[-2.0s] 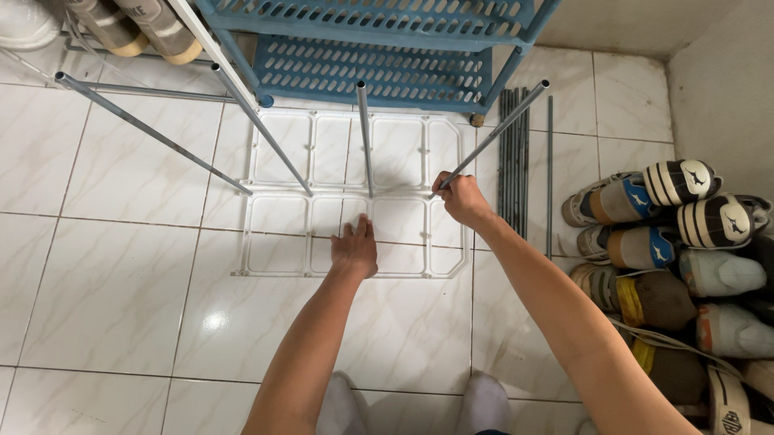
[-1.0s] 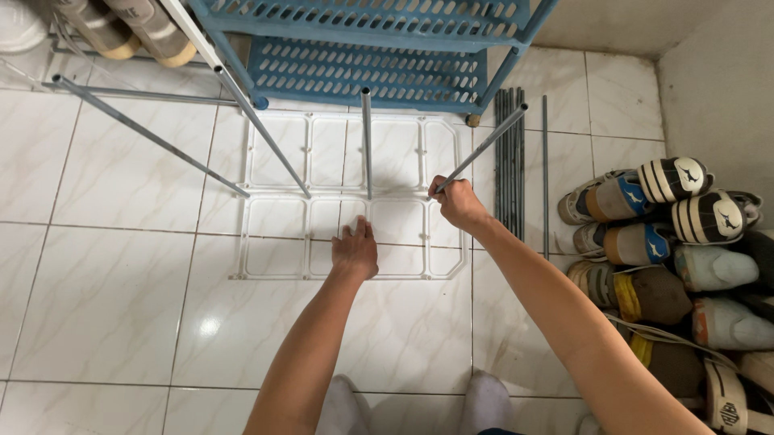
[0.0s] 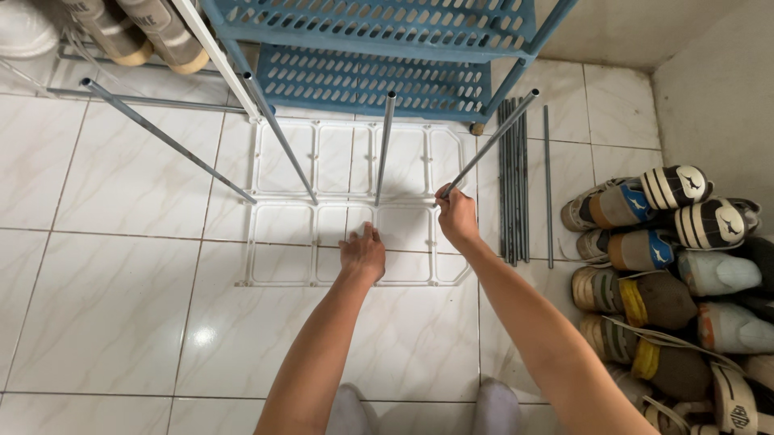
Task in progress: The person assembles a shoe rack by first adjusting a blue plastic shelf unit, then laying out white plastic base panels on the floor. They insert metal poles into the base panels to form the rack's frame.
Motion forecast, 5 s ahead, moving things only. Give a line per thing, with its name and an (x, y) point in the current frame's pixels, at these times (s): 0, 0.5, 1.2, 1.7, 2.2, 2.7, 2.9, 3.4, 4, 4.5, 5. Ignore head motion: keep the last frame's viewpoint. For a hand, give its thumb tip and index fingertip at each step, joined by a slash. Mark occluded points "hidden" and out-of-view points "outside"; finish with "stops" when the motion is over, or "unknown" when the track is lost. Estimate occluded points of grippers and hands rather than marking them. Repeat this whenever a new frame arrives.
left hand: (372, 264)/(372, 227) (370, 247)/(374, 233) (369, 246)/(377, 229) (371, 238)/(377, 226) (370, 241)/(378, 226) (371, 238)/(378, 226) (371, 238)/(375, 229) (370, 244)/(377, 230) (369, 241)/(375, 229) (370, 247)/(377, 227) (443, 256)/(451, 238)
right hand: (441, 199)/(440, 198) (450, 192)/(448, 193) (449, 190)/(447, 191) (445, 193)/(445, 189) (445, 188)/(446, 187) (445, 191)/(444, 189) (443, 194)/(443, 191) (441, 196)/(441, 194) (441, 193)/(442, 191) (511, 247)/(512, 233) (541, 245)/(548, 232)

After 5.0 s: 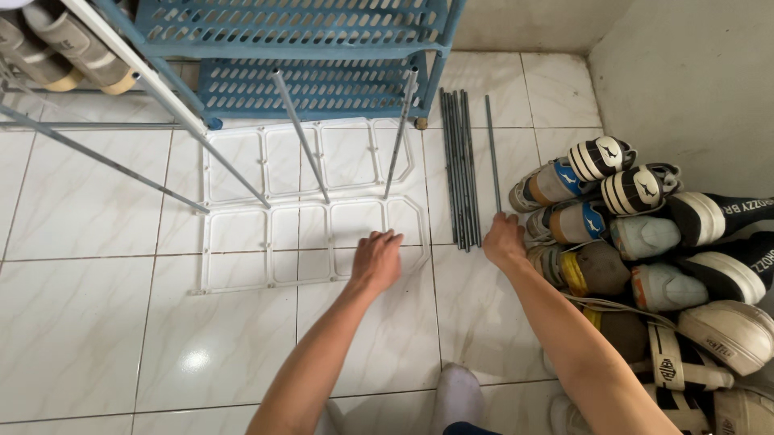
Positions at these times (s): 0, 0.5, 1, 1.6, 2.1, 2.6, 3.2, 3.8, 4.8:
grey metal pole: (493, 157) (490, 166) (479, 148) (224, 203) (139, 258) (85, 265) (100, 246) (95, 233) (113, 229)
left hand: (392, 254)/(398, 235) (433, 248)/(436, 232) (444, 221)/(432, 195) (283, 245)/(283, 243) (229, 261)/(228, 255) (192, 267)/(192, 260) (187, 254)/(184, 250) (182, 251)/(181, 247) (188, 250)/(186, 249)
right hand: (491, 235)/(497, 221) (484, 241)/(494, 230) (425, 249)/(427, 240) (327, 273)/(315, 254) (278, 300)/(268, 266) (279, 298)/(277, 275) (259, 299)/(245, 262) (256, 305)/(228, 259) (257, 307)/(225, 262)

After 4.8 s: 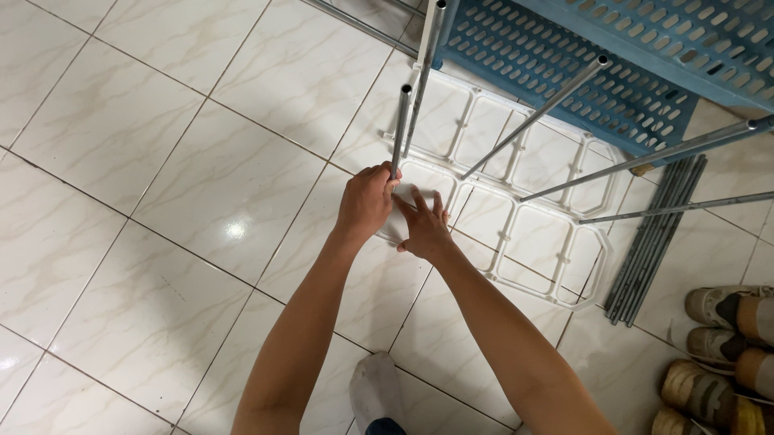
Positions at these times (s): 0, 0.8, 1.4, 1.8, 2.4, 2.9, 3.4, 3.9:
grey metal pole: (398, 145) (373, 146) (388, 155) (411, 164) (399, 169) (379, 148) (387, 155) (413, 171)
left hand: (395, 179)/(395, 177) (393, 178)/(389, 174) (389, 181)/(394, 177) (396, 188)/(401, 183) (397, 188)/(393, 182) (389, 191)/(377, 191) (428, 153)/(396, 175) (431, 168)/(407, 188)

